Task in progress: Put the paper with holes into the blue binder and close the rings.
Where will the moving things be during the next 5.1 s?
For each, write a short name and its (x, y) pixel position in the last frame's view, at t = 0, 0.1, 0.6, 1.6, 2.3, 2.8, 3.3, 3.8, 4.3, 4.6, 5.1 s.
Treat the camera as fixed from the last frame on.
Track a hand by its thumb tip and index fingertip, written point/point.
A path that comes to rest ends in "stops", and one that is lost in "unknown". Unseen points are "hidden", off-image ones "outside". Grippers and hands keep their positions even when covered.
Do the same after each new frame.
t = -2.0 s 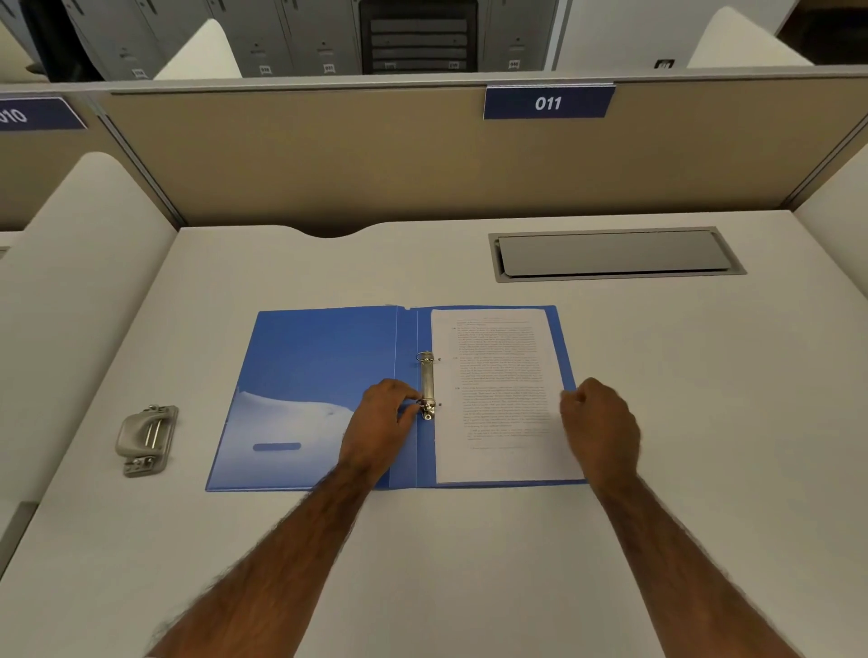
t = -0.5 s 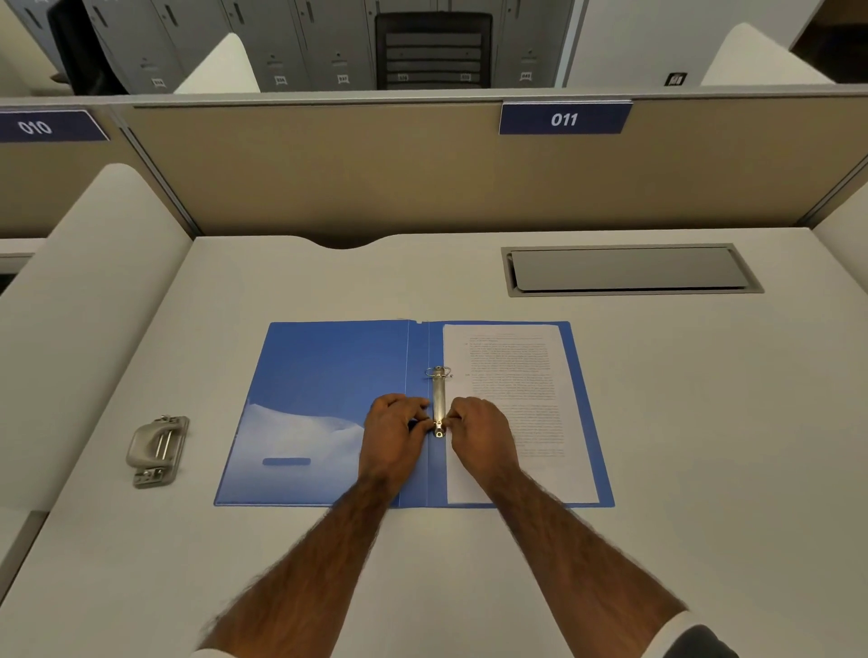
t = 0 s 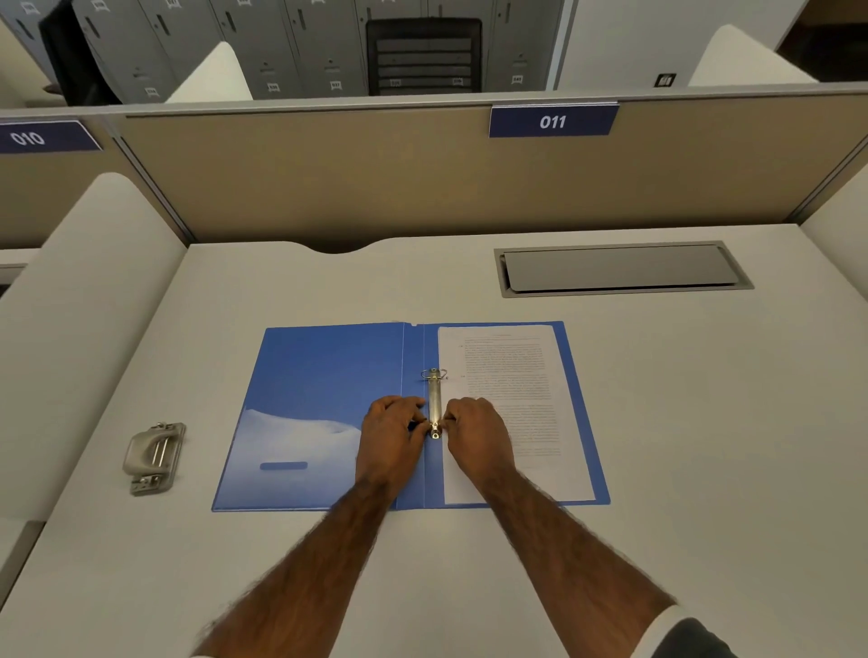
stack of hole-punched printed paper: (509, 411) (509, 411) (509, 411) (507, 408) (540, 354) (542, 367) (517, 351) (502, 386) (505, 386) (501, 387) (510, 391)
left hand: (428, 421)/(421, 405) (441, 430)/(424, 403) (471, 484)/(475, 457) (474, 481)/(477, 454) (473, 353)/(472, 339) (490, 367)/(491, 349) (474, 361)/(469, 351) (422, 400)/(427, 401) (434, 409)/(434, 405) (434, 415)/(433, 412) (430, 401)/(434, 405)
right hand: (451, 417)/(450, 420) (448, 416)/(448, 415) (555, 461)/(588, 459) (542, 386)/(545, 401) (600, 382)/(592, 366) (588, 385)/(591, 368) (569, 381)/(567, 367) (554, 392)/(550, 385) (554, 392)/(553, 385) (550, 393)/(551, 387) (559, 400)/(556, 391)

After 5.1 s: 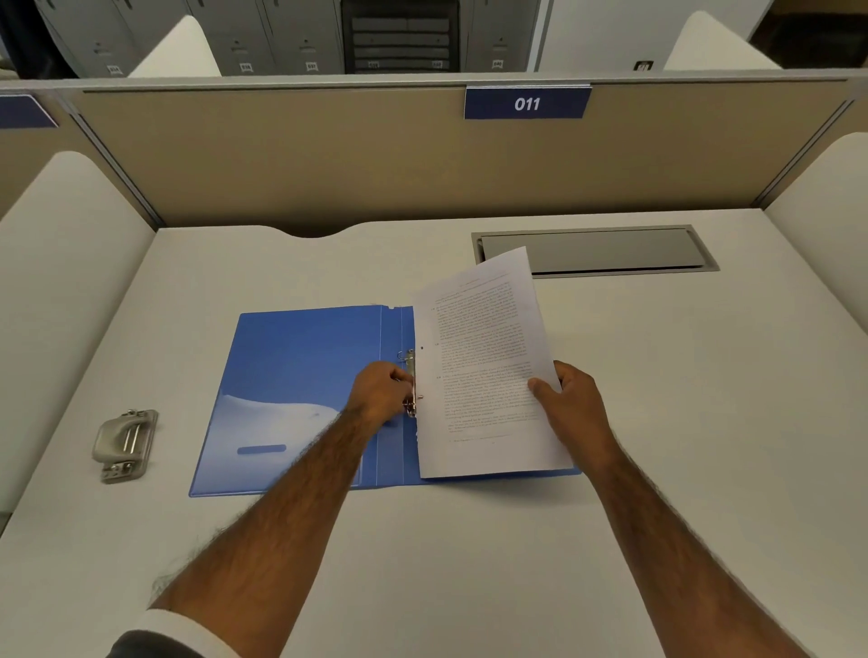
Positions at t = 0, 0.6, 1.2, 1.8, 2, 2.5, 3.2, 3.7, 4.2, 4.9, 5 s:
stack of hole-punched printed paper: (486, 370) (482, 368) (480, 365) (479, 373) (480, 376) (483, 392) stops
left hand: (407, 382)/(411, 386) (418, 351)/(414, 347) (410, 351)/(406, 352) (414, 350)/(409, 356) (413, 348)/(409, 355) (403, 352)/(403, 349) (400, 358)/(402, 364) (420, 333)/(387, 362) (429, 346)/(392, 362) (419, 348)/(397, 368) (413, 354)/(401, 369)
right hand: (531, 377)/(529, 369) (530, 366)/(529, 358) (524, 361)/(525, 355) (526, 367)/(528, 362) (529, 371)/(528, 365) (528, 389)/(524, 381) (541, 396)/(551, 416) (426, 411)/(462, 416) (394, 396)/(424, 410) (400, 397)/(427, 408) (416, 397)/(442, 404)

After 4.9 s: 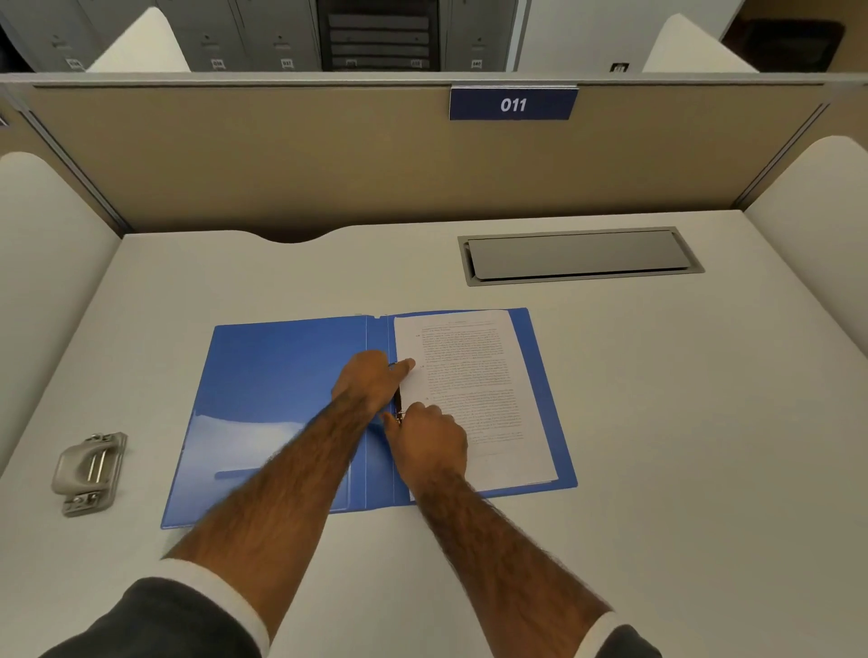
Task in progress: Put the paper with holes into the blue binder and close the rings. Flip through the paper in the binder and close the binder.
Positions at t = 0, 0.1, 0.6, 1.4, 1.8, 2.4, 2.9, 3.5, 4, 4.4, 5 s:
left hand: (409, 359)/(386, 381) (403, 366)/(390, 382) (411, 439)/(375, 390) (324, 471)/(281, 445) (237, 521)/(231, 527) (237, 487)/(244, 476) (242, 478)/(251, 469) (455, 483)/(461, 444) (454, 481)/(458, 442) (471, 476)/(475, 448) (476, 373)/(477, 395)
right hand: (390, 412)/(417, 421) (406, 411)/(434, 416) (463, 438)/(495, 399) (463, 440)/(497, 400) (464, 439)/(495, 402) (466, 440)/(498, 402) (471, 440)/(502, 401) (478, 443)/(513, 407) (492, 467)/(533, 449) (489, 465)/(519, 434) (485, 404)/(475, 393)

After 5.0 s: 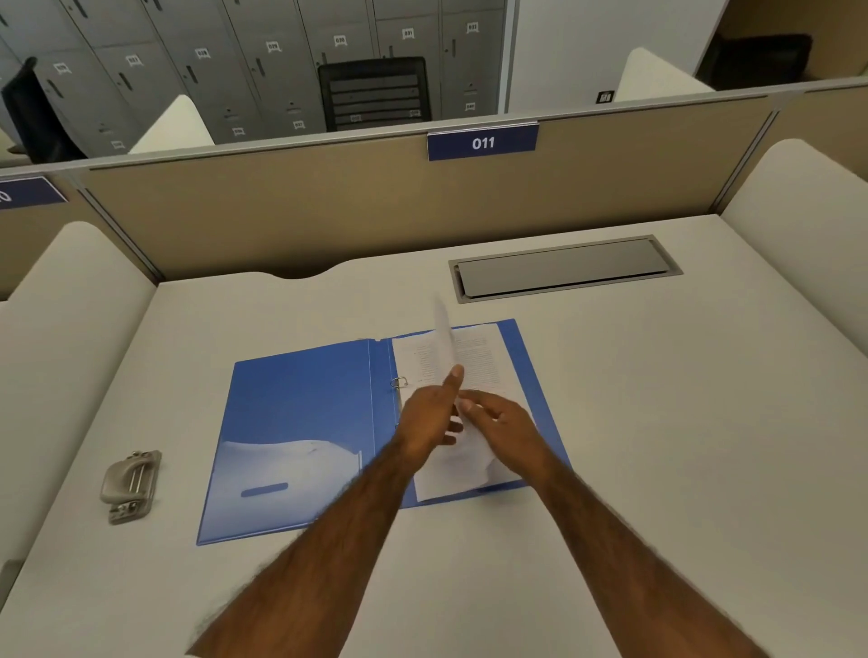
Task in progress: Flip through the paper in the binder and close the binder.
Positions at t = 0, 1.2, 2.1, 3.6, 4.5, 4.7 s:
stack of hole-punched printed paper: (454, 403) (402, 420) (400, 421) (346, 417) (340, 427) (340, 427)
left hand: (456, 373)/(461, 395) (285, 429)/(283, 447) (271, 431)/(275, 444) (307, 402)/(312, 412) (313, 449)/(268, 440) (306, 437)/(269, 438)
right hand: (465, 400)/(459, 393) (459, 443)/(477, 412) (480, 435)/(522, 416) (368, 450)/(387, 408) (358, 474)/(365, 432) (357, 474)/(363, 433)

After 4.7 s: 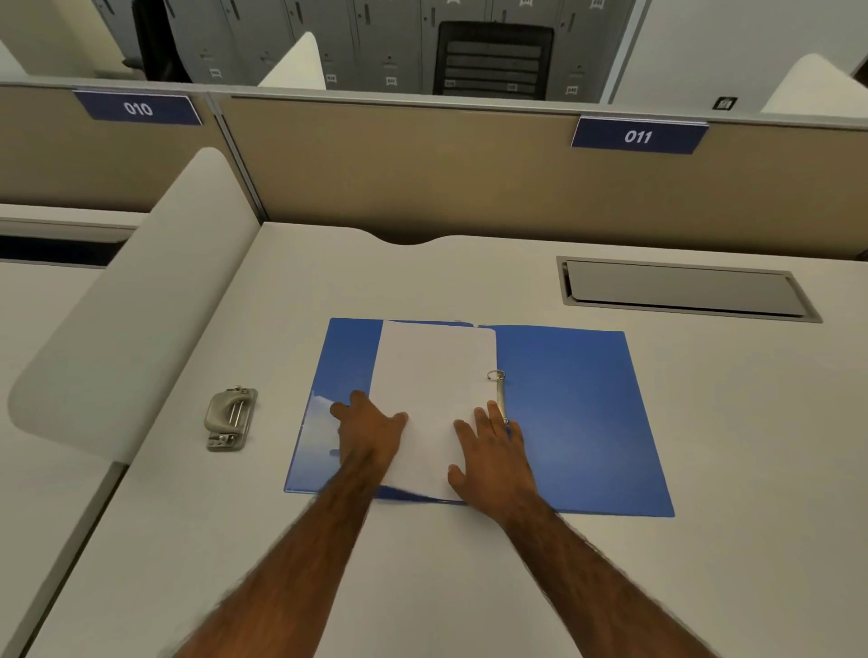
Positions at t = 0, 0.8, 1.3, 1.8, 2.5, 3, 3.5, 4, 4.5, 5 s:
blue ring binder: (477, 414) (477, 414) (477, 414) (477, 414) (477, 414) (477, 414) (477, 414) (478, 413) (483, 412) (506, 403)
stack of hole-punched printed paper: (435, 408) (473, 392) (559, 387) (568, 416) stops
left hand: (405, 412)/(365, 404) (478, 352)/(467, 371) (605, 371)/(611, 383) (583, 425)/(578, 419) (509, 441)/(496, 407) (464, 442)/(447, 407) (322, 439)/(306, 429) (306, 422)/(293, 429) (310, 416)/(305, 433) (322, 329)/(354, 370)
right hand: (451, 461)/(459, 420) (483, 341)/(473, 350) (599, 357)/(582, 357) (619, 400)/(614, 396) (623, 408)/(629, 402) (554, 435)/(581, 404) (425, 500)/(436, 445) (426, 500)/(427, 450) (453, 517)/(432, 454) (446, 453)/(464, 406)

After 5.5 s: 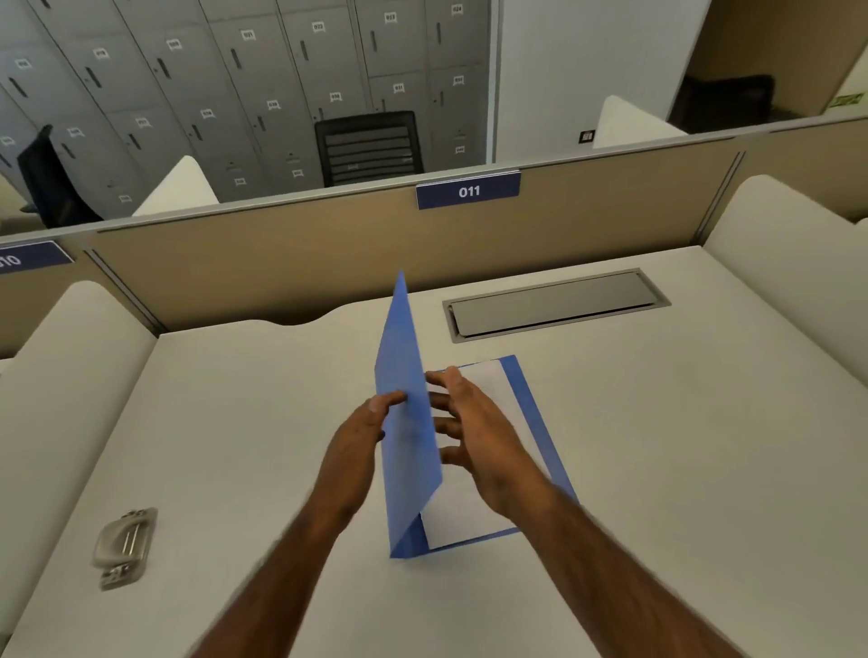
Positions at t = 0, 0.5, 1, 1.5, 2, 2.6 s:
blue ring binder: (441, 441) (478, 442) (470, 449) (470, 447) (387, 405) (358, 367)
left hand: (386, 394)/(400, 398) (456, 472)/(437, 430) (446, 474)/(386, 447) (435, 446)/(424, 460) (322, 403)/(316, 408) (304, 366)/(289, 360)
right hand: (452, 376)/(428, 376) (537, 436)/(544, 432) (534, 471)/(553, 452) (535, 473)/(548, 450) (456, 410)/(454, 392) (416, 364)/(413, 353)

